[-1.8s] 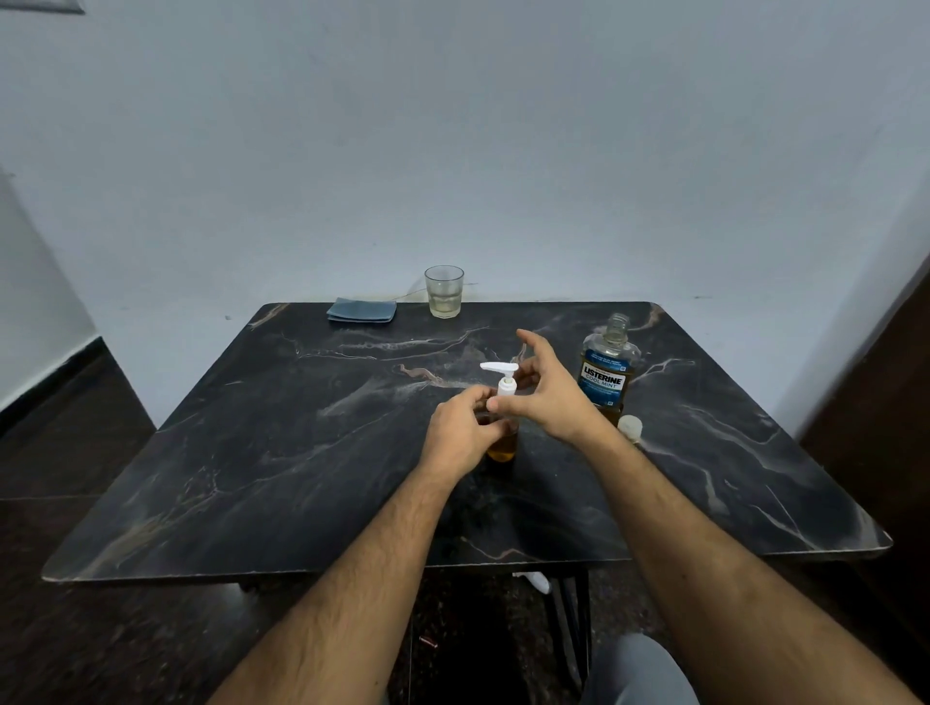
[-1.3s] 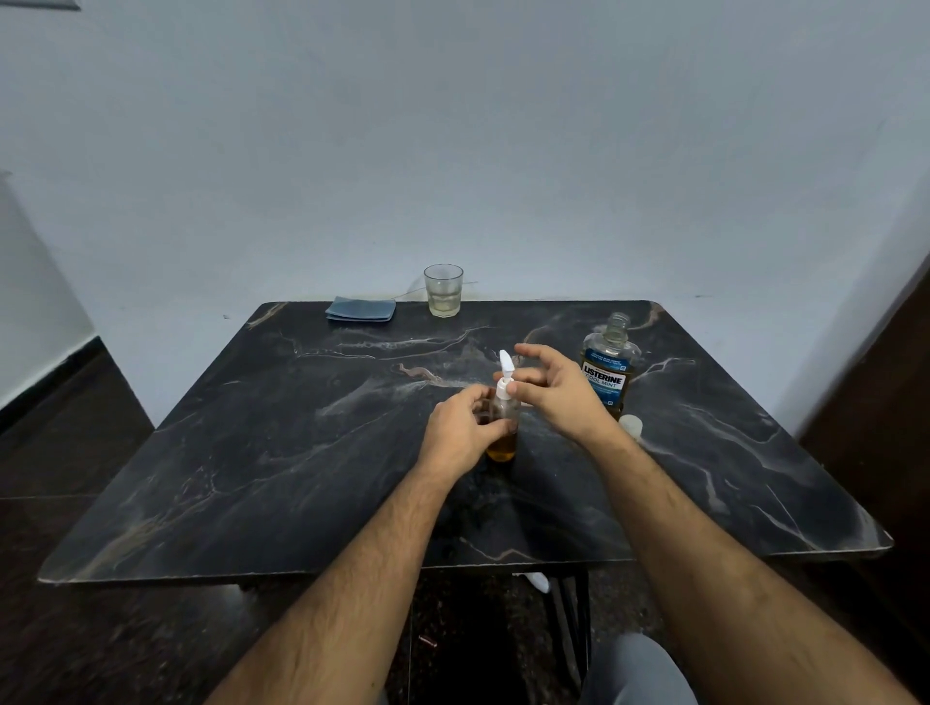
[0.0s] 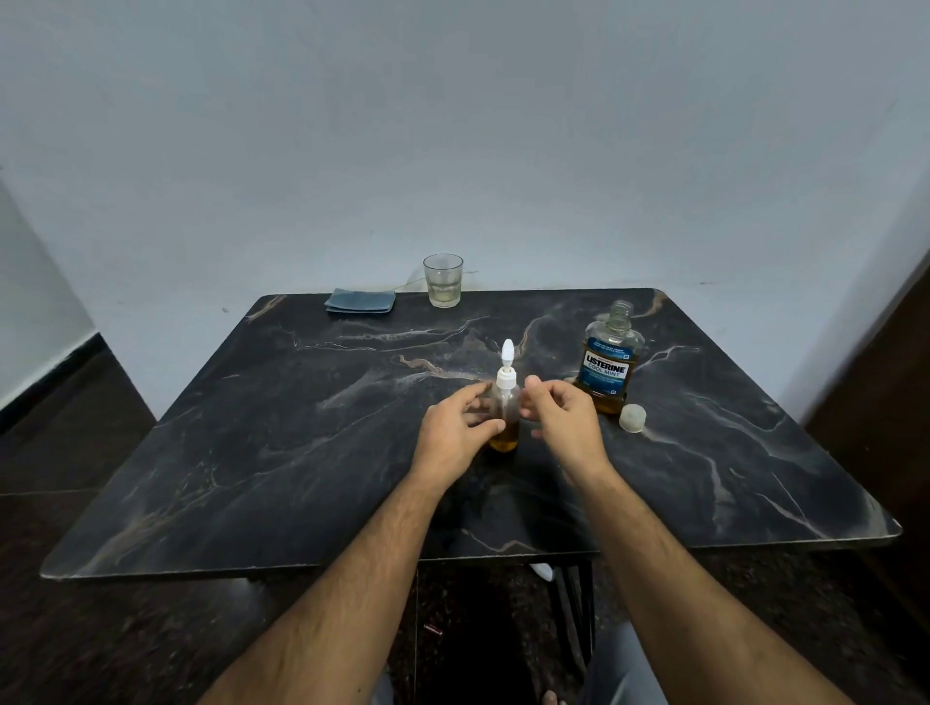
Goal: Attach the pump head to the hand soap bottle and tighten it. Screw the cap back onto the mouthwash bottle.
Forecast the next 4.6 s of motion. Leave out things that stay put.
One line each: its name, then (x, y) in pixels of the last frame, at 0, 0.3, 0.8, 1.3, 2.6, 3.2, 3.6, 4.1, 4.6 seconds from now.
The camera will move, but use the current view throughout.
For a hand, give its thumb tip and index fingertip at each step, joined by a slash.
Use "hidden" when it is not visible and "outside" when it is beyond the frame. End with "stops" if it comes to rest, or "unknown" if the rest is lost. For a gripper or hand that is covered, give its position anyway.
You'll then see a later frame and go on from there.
small clear hand soap bottle: (504, 417) (487, 400) (472, 386) stops
white pump head: (507, 362) (491, 347) (470, 334) stops
translucent mouthwash cap: (632, 417) (632, 417) (632, 417) hidden (635, 299) (622, 305) (620, 308) stops
left hand: (501, 429)/(489, 384) (486, 412)/(475, 373) (470, 398)/(457, 362) (552, 418)/(543, 399) (600, 371)/(590, 350) stops
right hand: (529, 379)/(520, 395) (514, 385)/(502, 380) (496, 380)/(485, 362) (614, 406)/(610, 405) (635, 297)/(633, 274) (622, 299)/(610, 292) (591, 302)/(626, 296) (612, 313)/(618, 283) (613, 320)/(616, 286)

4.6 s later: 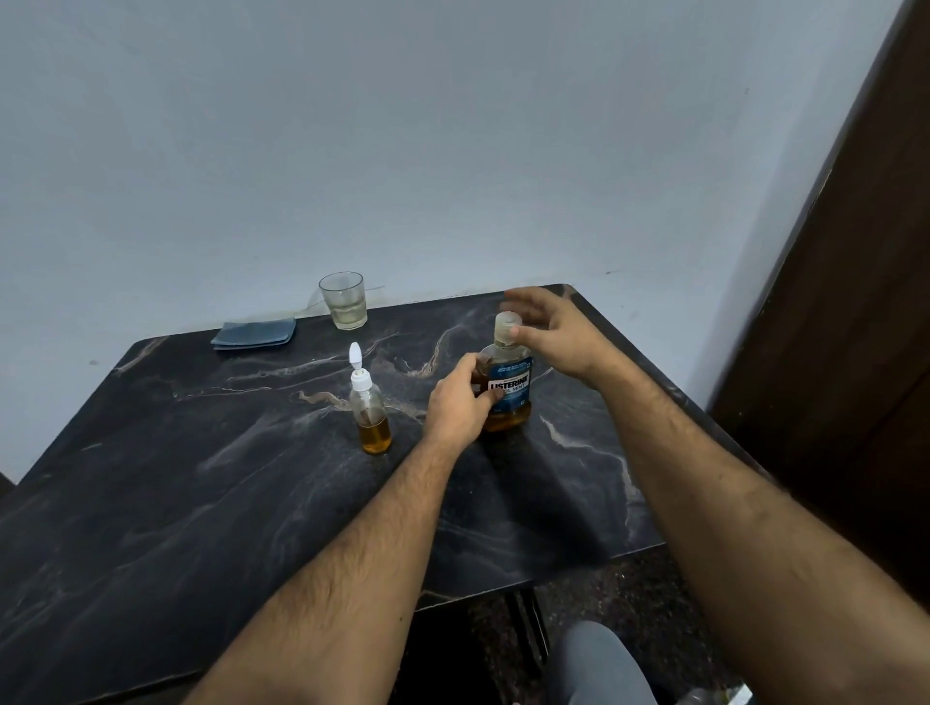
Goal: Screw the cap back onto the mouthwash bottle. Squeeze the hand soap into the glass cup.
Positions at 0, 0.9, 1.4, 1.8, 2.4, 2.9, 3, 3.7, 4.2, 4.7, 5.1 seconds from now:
Listerine mouthwash bottle: (506, 382) (506, 386) (507, 386) (506, 386) (568, 371) (580, 371) stops
translucent mouthwash cap: (507, 326) (506, 323) (507, 327) (508, 330) (574, 315) (589, 318) stops
clear glass cup: (344, 299) (344, 299) (344, 299) (344, 299) (344, 299) (344, 299) (344, 299) (344, 299) (344, 299) (345, 298) (308, 342)
left hand: (498, 389)/(489, 361) (496, 390)/(483, 364) (495, 389)/(484, 364) (481, 404)/(472, 382) (547, 389)/(551, 360) (554, 394)/(546, 360) (547, 396)/(542, 366) (306, 424)/(307, 412) (355, 316)/(305, 299) (367, 302)/(328, 287) (332, 346)/(283, 325)
right hand: (505, 332)/(506, 296) (488, 335)/(501, 316) (493, 326)/(501, 315) (528, 403)/(530, 370) (579, 390)/(586, 379) (586, 393)/(604, 384) (592, 387)/(607, 394) (419, 402)/(417, 397) (411, 358)/(403, 349) (407, 402)/(397, 393) (411, 406)/(400, 392)

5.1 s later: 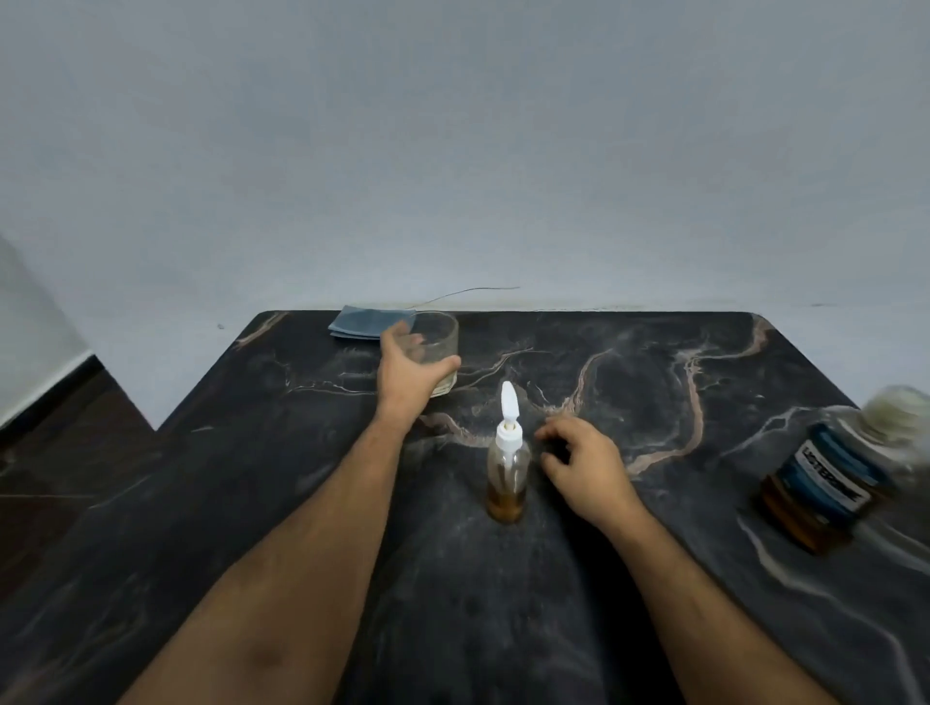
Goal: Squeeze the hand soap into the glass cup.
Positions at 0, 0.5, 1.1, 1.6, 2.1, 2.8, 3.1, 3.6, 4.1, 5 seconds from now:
small clear hand soap bottle: (507, 483) (507, 484) (508, 513) (576, 614) (609, 640) (630, 646) (641, 657) (640, 657) (648, 654) (664, 629)
white pump head: (510, 414) (511, 415) (530, 411) (558, 479) (578, 488) (595, 489) (607, 504) (602, 498) (608, 499) (606, 473)
clear glass cup: (433, 352) (393, 459) (401, 470) (409, 477) (498, 481) (503, 489) (508, 488) (510, 483) stops
left hand: (459, 361)/(407, 326) (429, 480)/(365, 424) (441, 499)/(374, 437) (451, 508)/(379, 442) (552, 526)/(458, 419) (582, 557)/(469, 417) (587, 553)/(472, 413) (583, 541)/(474, 411) (584, 537)/(475, 409) (574, 544)/(476, 415)
right hand: (550, 460)/(537, 438) (485, 500)/(534, 419) (505, 463)/(530, 396) (532, 529)/(575, 411) (556, 548)/(562, 427) (568, 555)/(586, 420) (569, 556)/(583, 467) (578, 561)/(579, 451) (578, 557)/(580, 456) (595, 545)/(582, 425)

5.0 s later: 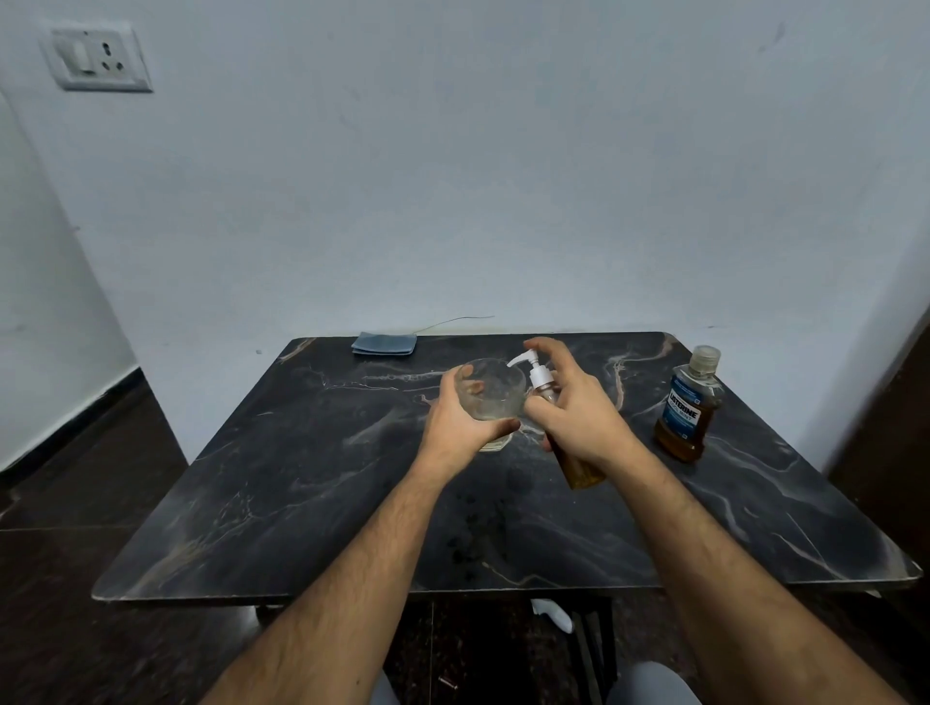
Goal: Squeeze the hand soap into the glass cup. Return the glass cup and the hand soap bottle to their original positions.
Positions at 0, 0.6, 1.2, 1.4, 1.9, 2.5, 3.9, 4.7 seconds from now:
small clear hand soap bottle: (565, 440) (567, 434) (561, 417) (556, 418) (550, 427) (551, 428) (528, 325) (519, 322)
white pump head: (533, 365) (551, 358) (574, 358) (568, 364) (558, 375) (555, 378) (535, 288) (524, 288)
clear glass cup: (491, 400) (489, 402) (458, 404) (454, 407) (454, 410) (454, 410) (460, 319) (460, 321)
left hand: (526, 425)/(470, 367) (522, 421)/(466, 370) (488, 417)/(436, 378) (482, 419)/(432, 380) (481, 425)/(432, 385) (482, 423)/(433, 384) (477, 327)/(443, 309) (477, 330)/(446, 311)
right hand: (531, 403)/(522, 346) (540, 390)/(557, 327) (551, 401)/(574, 351) (546, 405)/(566, 360) (541, 417)/(555, 377) (536, 427)/(559, 382) (519, 323)/(537, 306) (502, 316)/(524, 313)

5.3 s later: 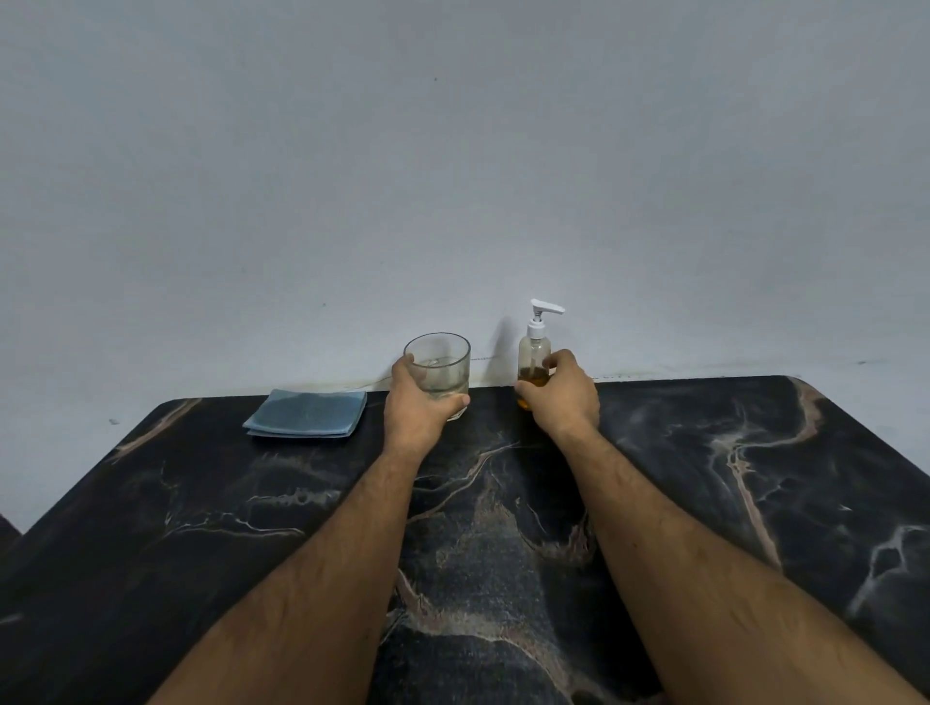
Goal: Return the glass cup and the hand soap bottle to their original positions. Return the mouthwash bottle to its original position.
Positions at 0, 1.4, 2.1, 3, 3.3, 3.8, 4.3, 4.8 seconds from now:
Listerine mouthwash bottle: outside outside outside (626, 356) stops
translucent mouthwash cap: outside outside outside (639, 294) stops
left hand: (469, 398)/(412, 359) outside (607, 681)/(552, 575) (552, 524)/(530, 464) (553, 521)/(531, 463) (548, 520)/(526, 468) (306, 603)/(296, 542) (241, 424)/(230, 418)
right hand: (518, 380)/(546, 364) outside (917, 680)/outside (620, 373)/(635, 350) (627, 379)/(624, 345) (649, 401)/(677, 370) (441, 522)/(446, 490) (345, 422)/(353, 420)

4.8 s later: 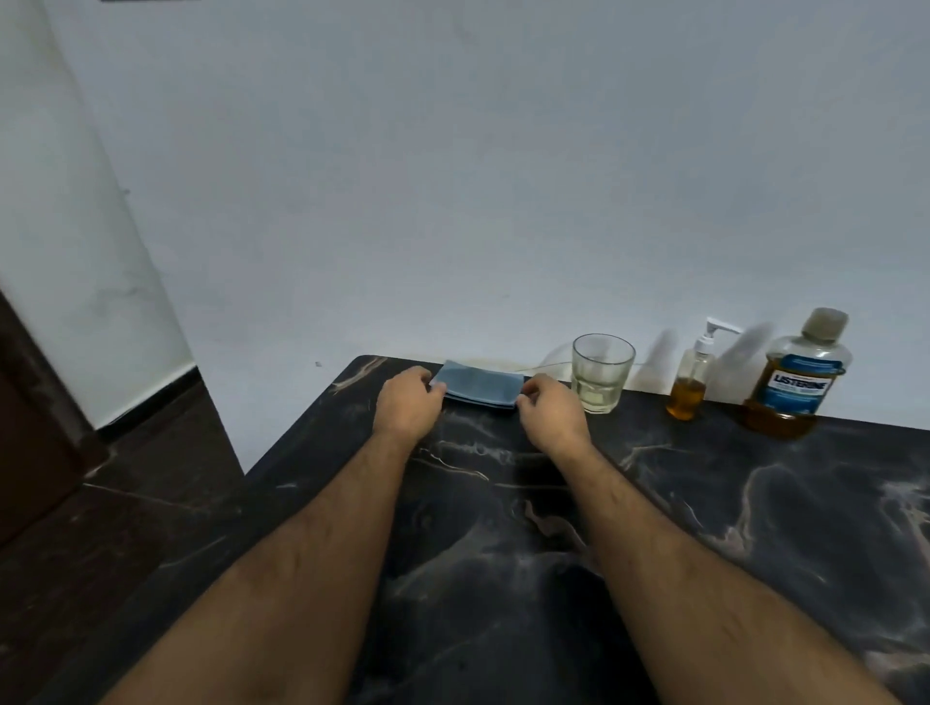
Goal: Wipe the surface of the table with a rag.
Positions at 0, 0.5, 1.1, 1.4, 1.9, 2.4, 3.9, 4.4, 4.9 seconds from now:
folded blue rag: (478, 385) (481, 380) (639, 575) outside outside outside outside outside outside
left hand: (442, 382)/(427, 377) (450, 379)/(450, 377) (583, 521)/(591, 504) outside outside outside outside/(331, 677) outside/(318, 677) outside/(330, 674)
right hand: (520, 396)/(523, 396) (511, 395)/(522, 380) (656, 567)/(666, 567) outside outside outside outside outside/(557, 666) outside

